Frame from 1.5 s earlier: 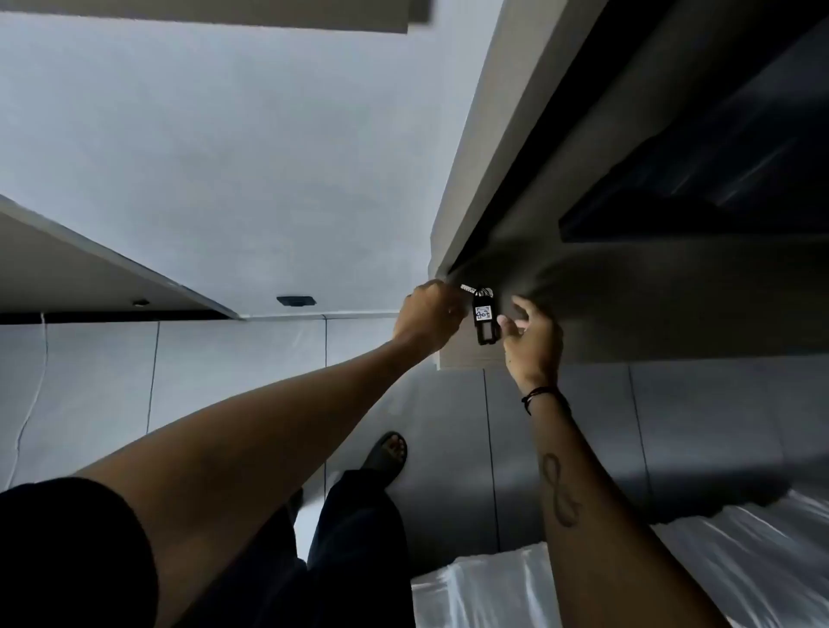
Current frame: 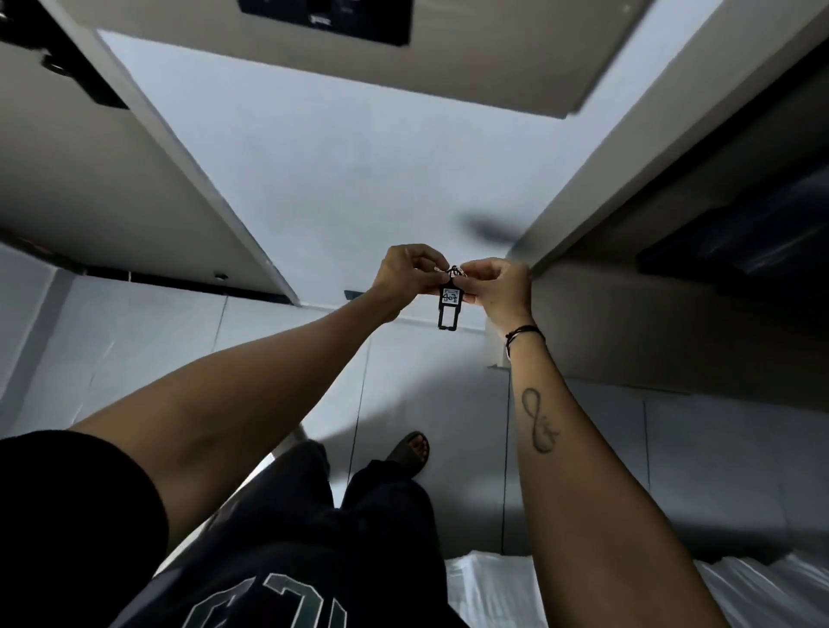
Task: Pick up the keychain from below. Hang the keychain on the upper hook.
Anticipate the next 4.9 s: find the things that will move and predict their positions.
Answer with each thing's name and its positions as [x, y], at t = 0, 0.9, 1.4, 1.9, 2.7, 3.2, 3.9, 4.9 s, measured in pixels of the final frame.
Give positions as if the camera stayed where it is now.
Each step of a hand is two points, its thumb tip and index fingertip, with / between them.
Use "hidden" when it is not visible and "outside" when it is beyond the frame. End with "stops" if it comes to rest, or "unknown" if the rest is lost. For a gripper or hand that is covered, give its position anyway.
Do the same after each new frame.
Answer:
keychain with black QR-code tag: [449, 297] [257, 97] outside outside outside outside outside outside
left hand: [442, 284]/[441, 273] [252, 76]/[242, 38] outside outside outside outside outside outside
right hand: [453, 288]/[464, 277] [278, 78]/[304, 63] outside outside outside outside outside outside

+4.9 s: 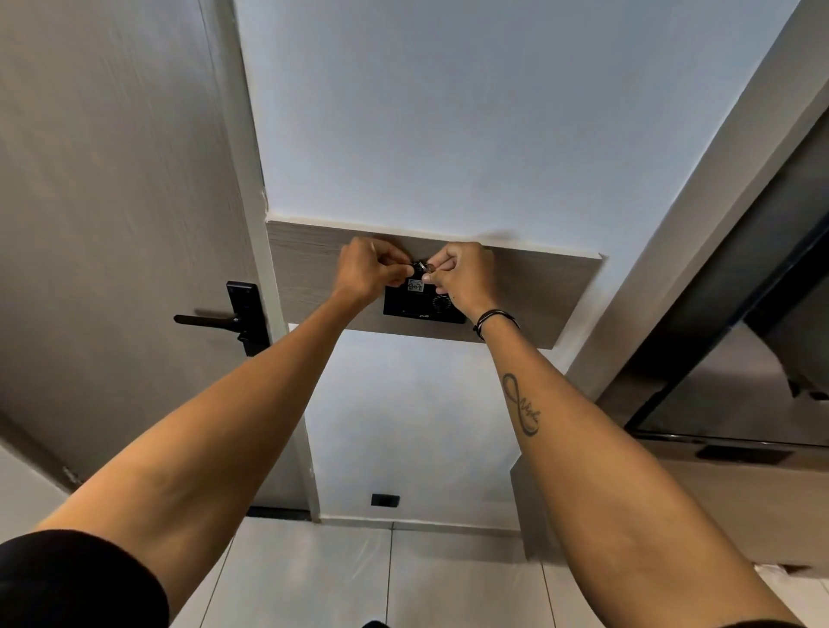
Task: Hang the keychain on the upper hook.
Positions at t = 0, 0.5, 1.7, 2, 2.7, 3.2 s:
left hand: [409, 273]/[403, 266] [413, 272]/[405, 269] [381, 281]/[382, 243] [385, 271]/[371, 219] [387, 271]/[363, 222] [387, 269]/[363, 222]
right hand: [429, 281]/[431, 271] [425, 283]/[431, 273] [470, 278]/[475, 251] [462, 275]/[493, 227] [457, 280]/[491, 233] [455, 280]/[491, 234]

